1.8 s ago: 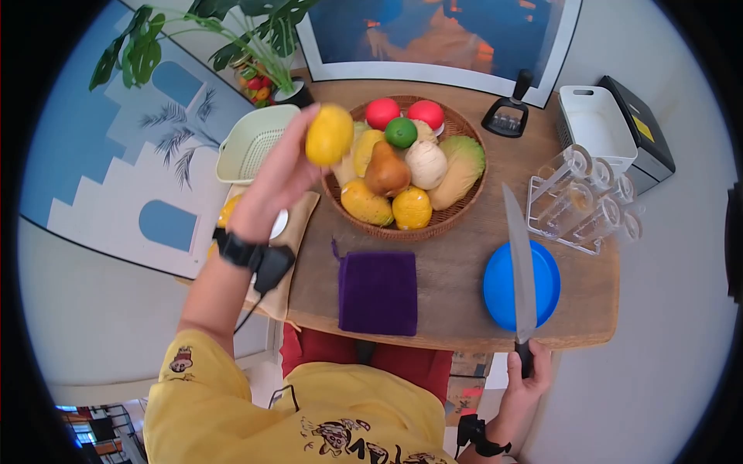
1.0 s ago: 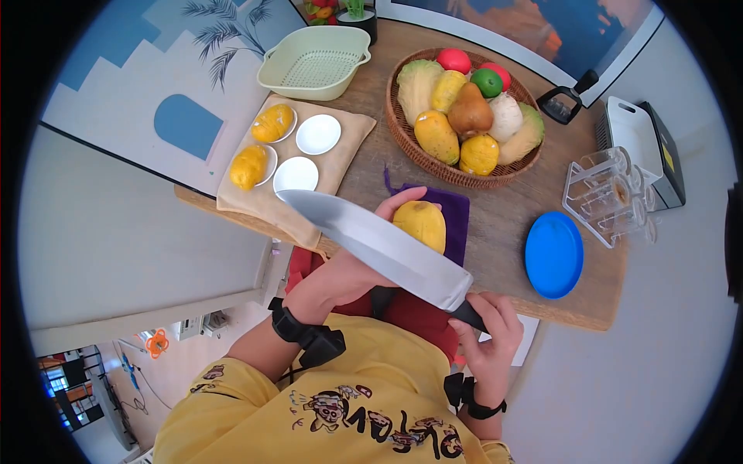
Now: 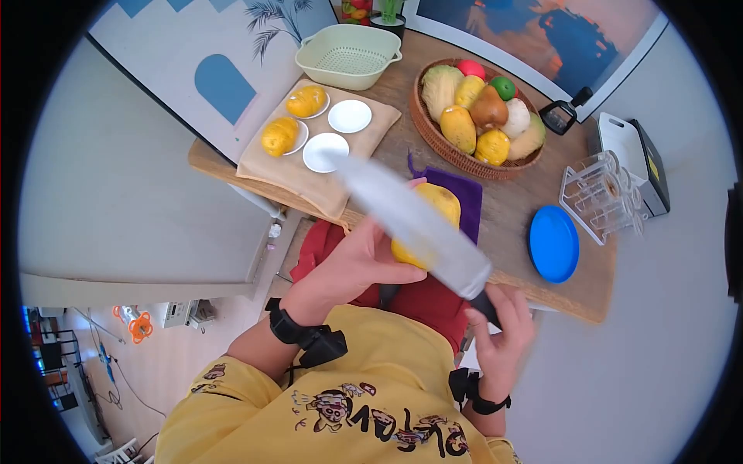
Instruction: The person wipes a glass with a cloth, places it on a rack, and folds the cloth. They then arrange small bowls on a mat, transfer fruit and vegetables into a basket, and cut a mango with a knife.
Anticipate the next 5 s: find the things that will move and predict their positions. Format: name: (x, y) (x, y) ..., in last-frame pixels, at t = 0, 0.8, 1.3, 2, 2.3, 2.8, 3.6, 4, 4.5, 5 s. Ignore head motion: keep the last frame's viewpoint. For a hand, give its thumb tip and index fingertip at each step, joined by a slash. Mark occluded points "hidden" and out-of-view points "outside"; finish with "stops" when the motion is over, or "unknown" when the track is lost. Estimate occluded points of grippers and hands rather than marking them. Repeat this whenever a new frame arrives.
yellow mango: (425, 225) (403, 206) (403, 177) (427, 202) (436, 194) (431, 212) (427, 229) (426, 205) (424, 199) (417, 210)
large kitchen knife with black handle: (418, 230) (409, 212) (369, 218) (433, 190) (386, 229) (412, 216) (409, 227) (372, 245) (378, 227) (404, 211)
left hand: (426, 278)/(421, 184) (403, 255)/(400, 169) (404, 227)/(403, 150) (427, 238)/(426, 166) (430, 244)/(426, 169) (428, 261)/(427, 178) (423, 277)/(433, 193) (421, 253)/(426, 175) (421, 250)/(419, 178) (420, 257)/(416, 175)
right hand: (462, 310)/(484, 289) (452, 286)/(475, 260) (440, 266)/(456, 235) (469, 262)/(489, 239) (460, 278)/(477, 250) (466, 282)/(486, 258) (463, 295)/(484, 271) (449, 291)/(467, 263) (452, 277)/(470, 250) (456, 273)/(474, 249)

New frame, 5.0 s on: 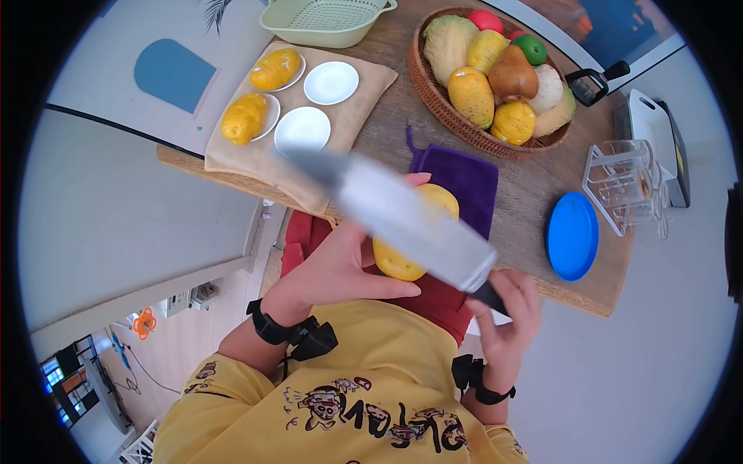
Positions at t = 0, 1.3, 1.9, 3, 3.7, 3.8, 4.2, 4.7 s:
large kitchen knife with black handle: (399, 219) (375, 243) (438, 195) (364, 257) (437, 194) (415, 210) (420, 206) (410, 212)
left hand: (417, 298)/(415, 178) (417, 299)/(423, 188) (415, 293)/(416, 188) (414, 289)/(420, 188) (413, 288)/(416, 193) (415, 291)/(418, 188) stops
right hand: (462, 301)/(486, 275) (460, 309)/(483, 283) (474, 295)/(500, 272) (457, 318)/(480, 291) (473, 296)/(499, 273) (468, 302)/(494, 278) stops

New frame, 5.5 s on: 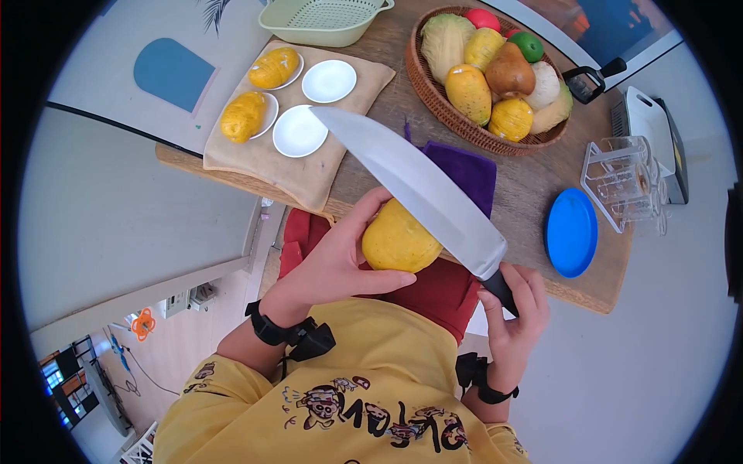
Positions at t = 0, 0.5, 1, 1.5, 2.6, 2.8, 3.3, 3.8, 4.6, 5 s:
yellow mango: (403, 233) (404, 225) (418, 220) (418, 218) (421, 225) (412, 234) (414, 230) stops
large kitchen knife with black handle: (423, 195) (393, 216) (360, 251) (367, 234) (365, 237) (415, 193) (389, 222) (364, 234) stops
right hand: (470, 294)/(496, 269) (460, 302)/(484, 273) (451, 311)/(471, 281) (455, 306)/(478, 277) (459, 307)/(484, 278) (467, 297)/(493, 271) (461, 306)/(486, 278) (458, 310)/(480, 279) stops

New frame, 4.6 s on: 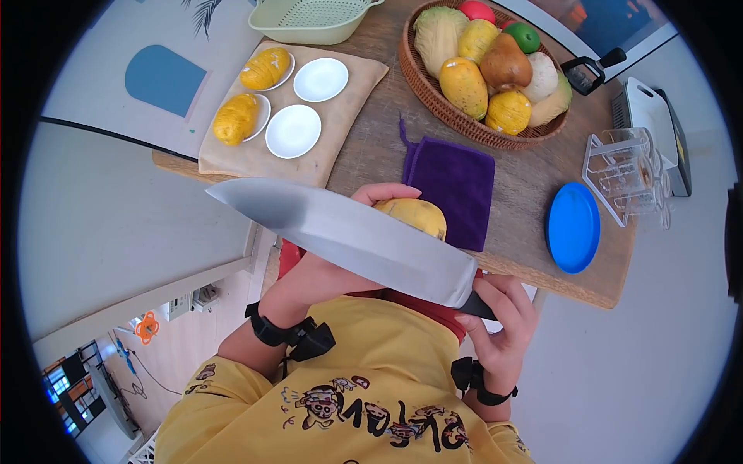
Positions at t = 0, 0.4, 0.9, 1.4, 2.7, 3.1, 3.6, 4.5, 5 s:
yellow mango: (407, 225) (411, 227) (410, 227) (404, 238) (401, 235) (399, 227) (397, 230) (400, 230) (394, 235)
large kitchen knife with black handle: (355, 239) (355, 236) (362, 235) (404, 200) (409, 187) (420, 181) (415, 189) stops
left hand: (404, 282)/(405, 186) (403, 285)/(405, 192) (411, 286)/(404, 186) (405, 282)/(402, 194) (404, 267)/(398, 175) (401, 265)/(393, 175) (404, 260)/(404, 189) (406, 262)/(402, 183) (409, 275)/(405, 195)
right hand: (453, 313)/(475, 281) (453, 313)/(474, 282) (455, 309)/(476, 280) (465, 299)/(487, 272) (459, 297)/(483, 270) (464, 293)/(487, 268) stops

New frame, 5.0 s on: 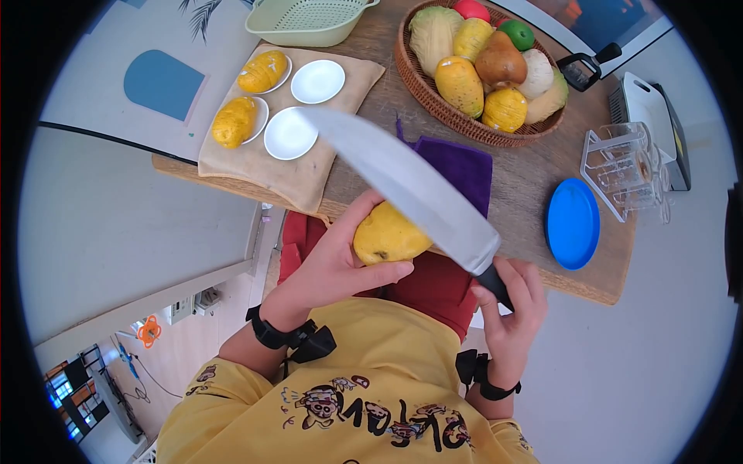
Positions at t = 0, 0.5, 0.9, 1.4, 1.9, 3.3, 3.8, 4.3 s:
yellow mango: (392, 233) (394, 232) (403, 235) (395, 234) (395, 230) (395, 226) (402, 218) (412, 212)
large kitchen knife with black handle: (412, 191) (405, 200) (412, 191) (412, 190) (406, 196) (403, 199) (395, 202) (373, 226)
left hand: (407, 272)/(402, 193) (401, 257)/(409, 190) (402, 269)/(406, 188) (407, 281)/(401, 184) (404, 272)/(395, 178) (403, 263)/(400, 184) (404, 264)/(399, 177) (406, 263)/(402, 177)
right hand: (468, 287)/(492, 263) (467, 290)/(492, 263) (466, 290)/(491, 265) (467, 288)/(492, 262) (466, 291)/(488, 264) (463, 289)/(487, 265) (461, 291)/(483, 264) (456, 300)/(477, 271)

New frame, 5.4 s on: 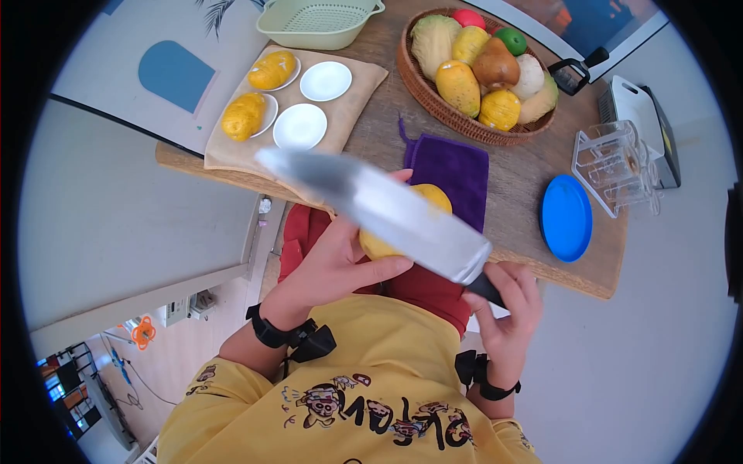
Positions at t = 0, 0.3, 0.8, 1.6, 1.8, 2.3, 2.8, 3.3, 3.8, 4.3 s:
yellow mango: (405, 220) (407, 217) (403, 213) (395, 223) (402, 216) (389, 226) (394, 222) (393, 230) (389, 232) (406, 218)
large kitchen knife with black handle: (385, 215) (362, 236) (362, 241) (380, 219) (380, 220) (404, 196) (417, 184) (408, 192) (392, 206) (370, 235)
left hand: (411, 266)/(403, 174) (399, 271)/(400, 188) (401, 262)/(395, 177) (402, 269)/(395, 187) (404, 261)/(397, 183) (403, 265)/(395, 188) (399, 257)/(396, 187) (401, 274)/(396, 191) (403, 273)/(403, 188) (403, 275)/(402, 188)
right hand: (458, 297)/(481, 269) (452, 305)/(473, 276) (452, 301)/(472, 272) (455, 291)/(477, 263) (455, 292)/(476, 265) (457, 281)/(480, 256) (467, 278)/(491, 252) (466, 282)/(489, 255) (462, 286)/(486, 258) (457, 297)/(478, 268)

